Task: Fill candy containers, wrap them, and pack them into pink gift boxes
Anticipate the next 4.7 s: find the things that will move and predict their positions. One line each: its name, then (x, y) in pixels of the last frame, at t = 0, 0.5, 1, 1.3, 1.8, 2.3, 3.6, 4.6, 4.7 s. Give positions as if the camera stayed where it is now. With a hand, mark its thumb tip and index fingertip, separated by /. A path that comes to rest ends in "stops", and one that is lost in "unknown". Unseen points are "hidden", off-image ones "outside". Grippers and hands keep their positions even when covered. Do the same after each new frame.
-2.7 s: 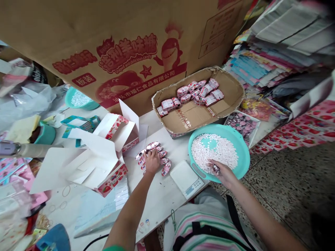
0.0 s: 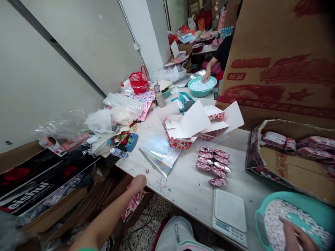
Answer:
holographic sticker sheet with white backing: (160, 153) (158, 152) (169, 177) (170, 191) (171, 193) (183, 195) (180, 203) (170, 173) (171, 169)
left hand: (153, 179)/(151, 177) (160, 167)/(167, 157) (176, 171)/(174, 166) (183, 186)/(179, 178) (185, 197)/(186, 190) (187, 193)/(185, 194) (186, 188)/(187, 194) (191, 169)/(194, 167) (198, 172)/(201, 171)

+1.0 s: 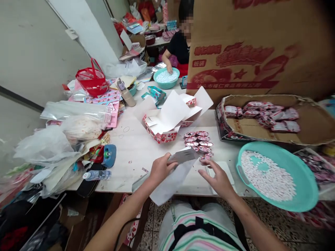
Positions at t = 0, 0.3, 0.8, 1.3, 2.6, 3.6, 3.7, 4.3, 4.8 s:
holographic sticker sheet with white backing: (170, 174) (179, 187) (181, 188) (192, 184) (191, 193) (165, 170) (165, 167) stops
left hand: (177, 165)/(173, 161) (193, 175)/(185, 170) (203, 184)/(199, 177) (203, 179)/(199, 181) (201, 175)/(201, 180) (187, 158)/(187, 154) (194, 157)/(195, 156) (207, 155)/(205, 155) (209, 153)/(207, 152)
right hand: (201, 171)/(202, 164) (212, 169)/(216, 167) (217, 177)/(215, 178) (221, 176)/(219, 177) (210, 182)/(203, 175) (216, 156)/(216, 158) (216, 155)/(216, 157) (217, 153)/(218, 154) (219, 152)/(216, 157)

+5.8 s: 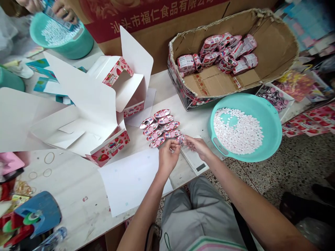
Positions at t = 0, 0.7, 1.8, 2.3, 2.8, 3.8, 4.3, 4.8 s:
holographic sticker sheet with white backing: (135, 180) (135, 180) (135, 180) (135, 180) (135, 180) (142, 208) (120, 218) (74, 241)
holographic sticker strip: (181, 142) (182, 143) (178, 142) (177, 148) (176, 149) stops
left hand: (180, 146)/(179, 144) (181, 147)/(180, 145) (174, 145)/(174, 142) (174, 151)/(168, 149) (173, 155)/(168, 152) (127, 227)/(134, 224) unknown
right hand: (185, 136)/(183, 142) (185, 139)/(184, 141) (181, 136)/(182, 136) (181, 140)/(188, 139) (181, 143)/(185, 142) (201, 243)/(196, 224) unknown

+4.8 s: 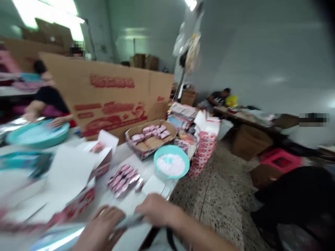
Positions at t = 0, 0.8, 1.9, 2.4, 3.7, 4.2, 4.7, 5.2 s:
holographic sticker sheet with white backing: (76, 235) outside (115, 231) (106, 249) (99, 250) outside outside (85, 244)
left hand: (126, 226)/(124, 231) (121, 248)/(119, 248) (90, 236)/(96, 239) (94, 237)/(101, 224) outside (84, 229)/(79, 200) (70, 231)/(84, 212) (61, 234)/(79, 234)
right hand: (142, 224)/(141, 221) (134, 228)/(132, 225) (136, 206)/(140, 189) (109, 210)/(111, 204) (109, 184)/(107, 177) (96, 216)/(98, 203) (88, 238)/(95, 211) (90, 202)/(96, 185)

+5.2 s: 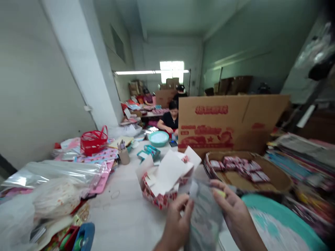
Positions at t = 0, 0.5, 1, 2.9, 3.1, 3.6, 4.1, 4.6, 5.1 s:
holographic sticker sheet with white backing: (203, 220) (198, 230) (193, 243) (210, 205) (202, 231) outside outside outside outside
holographic sticker strip: hidden hidden hidden hidden hidden hidden (209, 204) (215, 229) (225, 210)

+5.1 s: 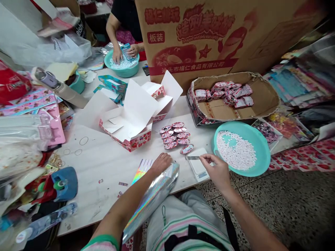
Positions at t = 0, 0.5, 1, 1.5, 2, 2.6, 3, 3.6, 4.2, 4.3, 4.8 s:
holographic sticker sheet with white backing: (152, 192) (162, 178) (162, 178) (162, 178) (162, 178) (162, 178) (162, 178) (157, 189) (153, 192) (152, 197) (161, 186)
holographic sticker strip: (194, 158) (191, 144) (190, 138) (185, 138) (184, 139) (184, 140) stops
left hand: (171, 164)/(172, 161) (178, 151)/(176, 148) (188, 138)/(185, 140) (182, 137)/(181, 138) (180, 138)/(180, 139) (180, 139)/(180, 140) (177, 138)/(177, 137) (172, 160)/(170, 151) (180, 169)/(178, 173) (180, 168)/(177, 172) (181, 176)/(179, 165)
right hand: (202, 158)/(201, 159) (196, 143)/(195, 145) (197, 137)/(195, 139) (190, 138)/(190, 139) (190, 139)/(189, 140) (190, 139)/(189, 141) (190, 140)/(194, 138) (191, 163)/(189, 160) (189, 169)/(191, 165) (186, 169)/(187, 164) (187, 173)/(185, 178)

